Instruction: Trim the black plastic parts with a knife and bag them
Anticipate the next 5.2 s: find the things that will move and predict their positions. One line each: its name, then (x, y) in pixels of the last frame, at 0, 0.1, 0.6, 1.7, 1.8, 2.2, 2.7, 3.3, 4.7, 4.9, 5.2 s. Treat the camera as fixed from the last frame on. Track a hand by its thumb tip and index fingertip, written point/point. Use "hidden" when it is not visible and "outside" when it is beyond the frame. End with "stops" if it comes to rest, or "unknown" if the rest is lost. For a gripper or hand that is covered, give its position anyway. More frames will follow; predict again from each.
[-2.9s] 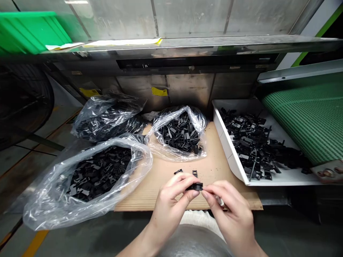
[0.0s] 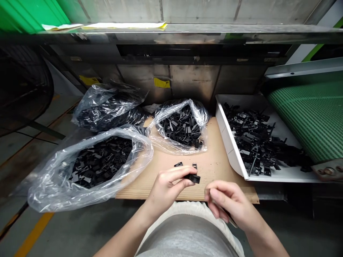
trimming knife: (225, 213) (221, 195) (211, 189) (208, 185) (205, 185) (220, 176) (207, 191) (212, 187) (203, 188) (204, 188) (205, 184)
curved black plastic clip: (178, 165) (178, 165) (178, 165) (193, 174) (193, 177) (193, 183) (194, 178) (183, 173) (189, 178) (191, 180) (192, 180)
left hand: (193, 181)/(199, 174) (194, 183)/(199, 176) (192, 184)/(195, 174) (194, 179)/(196, 171) (194, 182)/(197, 176) (194, 191)/(199, 183) (195, 181)/(199, 173) (184, 169)/(184, 164) (193, 182)/(197, 181) (195, 184)/(199, 183) (197, 187)/(202, 187)
right hand: (207, 193)/(205, 204) (210, 182)/(205, 181) (205, 171)/(204, 176) (210, 189)/(202, 180) (206, 191)/(199, 181) (219, 182)/(212, 180) (201, 191)/(197, 203) (210, 188)/(203, 188) (206, 191)/(195, 182) (206, 191)/(195, 186) (208, 187)/(202, 181)

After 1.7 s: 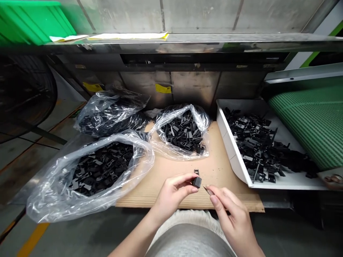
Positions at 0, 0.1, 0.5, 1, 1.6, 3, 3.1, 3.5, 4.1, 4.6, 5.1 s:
trimming knife: (212, 194) (209, 195) (224, 184) (212, 201) (216, 196) (207, 198) (208, 198) (209, 194) (215, 193) (222, 188) (232, 194)
curved black plastic clip: (196, 182) (197, 185) (196, 193) (197, 187) (186, 181) (192, 188) (195, 190) (196, 190) (196, 193) hidden hidden
flat black plastic lever: (197, 173) (197, 173) (197, 173) (197, 173) (197, 173) (197, 173) (197, 173) (197, 173) (197, 173) (197, 173) (208, 182)
left hand: (197, 188)/(199, 179) (198, 191)/(200, 185) (198, 201)/(202, 193) (198, 191)/(202, 182) (187, 178)/(187, 172) (197, 192)/(200, 191) (199, 194)/(203, 193) (201, 197)/(205, 197) (193, 194)/(205, 190) (134, 158)/(133, 153) (204, 186)/(203, 182)
right hand: (214, 199)/(205, 188) (210, 201)/(202, 189) (223, 191)/(216, 189) (205, 201)/(201, 214) (214, 197)/(207, 197) (210, 202)/(198, 192) (210, 201)/(198, 196) (212, 197)/(206, 190) (209, 195)/(204, 186) (220, 192)/(215, 191) (223, 192)/(219, 187)

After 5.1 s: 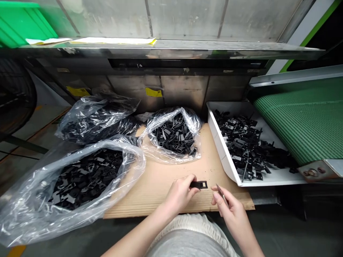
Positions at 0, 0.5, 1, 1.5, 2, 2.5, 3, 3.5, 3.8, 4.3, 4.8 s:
trimming knife: (222, 195) (201, 195) (199, 196) (208, 190) (211, 196) (200, 186) (198, 184) (196, 190) (197, 184) (203, 194) (276, 153)
flat black plastic lever: (199, 185) (176, 195) (179, 194) (185, 197) (183, 191) (173, 181) (180, 186) (179, 186) (181, 194) (186, 201) hidden
left hand: (196, 189)/(195, 185) (185, 198)/(189, 192) (184, 200)/(189, 193) (191, 199)/(195, 193) (186, 185)/(184, 182) (181, 181)/(185, 180) (182, 190)/(189, 189) (181, 189)/(187, 187) (183, 194)/(189, 195) (192, 202)/(196, 212) (177, 136)/(173, 128)
right hand: (213, 194)/(210, 189) (201, 201)/(194, 191) (202, 196)/(197, 189) (196, 187)/(196, 198) (196, 182)/(199, 198) (200, 193)/(192, 181) (200, 189)/(193, 188) (198, 197)/(190, 194) (201, 190)/(194, 189) (190, 191)/(196, 203) (258, 146)/(254, 151)

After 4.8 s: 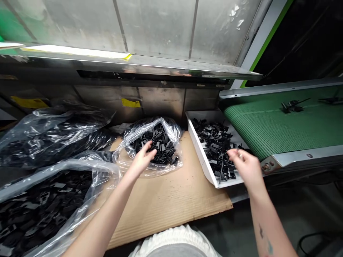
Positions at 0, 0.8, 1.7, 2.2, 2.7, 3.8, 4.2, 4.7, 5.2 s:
trimming knife: (241, 155) (195, 189) (229, 203) (233, 202) (237, 202) (188, 196) (180, 203) (184, 190) (183, 195)
black plastic sprue: hidden (173, 188) (207, 188) hidden hidden hidden hidden hidden hidden
curved black plastic clip: hidden (164, 196) (166, 197) (171, 193) (179, 187) (171, 198) (169, 200) (170, 194) (161, 192)
left hand: (157, 147)/(153, 140) (146, 196)/(151, 192) (165, 200)/(169, 197) unknown
right hand: (227, 150)/(226, 155) (175, 181)/(173, 185) (219, 195)/(217, 190) unknown

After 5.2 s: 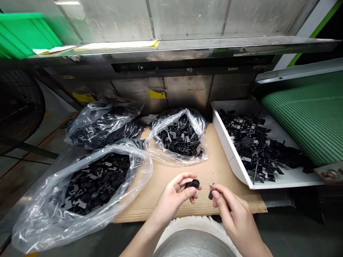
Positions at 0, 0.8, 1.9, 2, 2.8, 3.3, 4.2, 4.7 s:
trimming knife: (217, 191) (213, 212) (236, 228) (234, 219) (217, 203) (227, 198) (219, 208) (222, 229)
curved black plastic clip: (193, 184) (192, 186) (200, 198) (200, 198) (203, 199) (207, 206) (206, 209) (202, 199)
left hand: (197, 186)/(197, 175) (196, 190)/(198, 183) (205, 201)/(208, 197) (204, 201)/(207, 197) (207, 204)/(210, 200) (212, 210)/(217, 205) (202, 207)/(214, 206) (204, 204)/(210, 200)
right hand: (216, 196)/(207, 190) (207, 210)/(203, 224) (226, 209)/(214, 204) (226, 205)/(213, 194) (218, 207)/(211, 202) (229, 203)/(217, 200) (219, 205)/(222, 226) (213, 215)/(216, 237)

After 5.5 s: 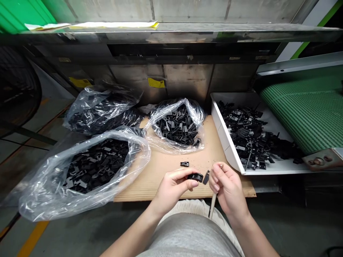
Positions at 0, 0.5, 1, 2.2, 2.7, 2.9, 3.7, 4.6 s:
trimming knife: (214, 196) (215, 199) (209, 200) (213, 188) (226, 171) (214, 178) (217, 170) (232, 197)
curved black plastic clip: (196, 177) (203, 178) (198, 174) (199, 181) (195, 178) (198, 179) (198, 171) (95, 153)
left hand: (199, 183)/(202, 176) (210, 195)/(205, 177) (201, 181)/(203, 169) (202, 188)/(207, 181) (198, 186)/(204, 179) (198, 184)/(206, 176) (199, 175)/(204, 170) (110, 148)/(105, 145)
right hand: (212, 166)/(215, 176) (209, 173)/(205, 180) (200, 167)/(197, 177) (215, 195)/(206, 182) (225, 175)/(218, 169) (216, 179)/(212, 189) (208, 170)/(207, 177) (228, 178)/(225, 173)

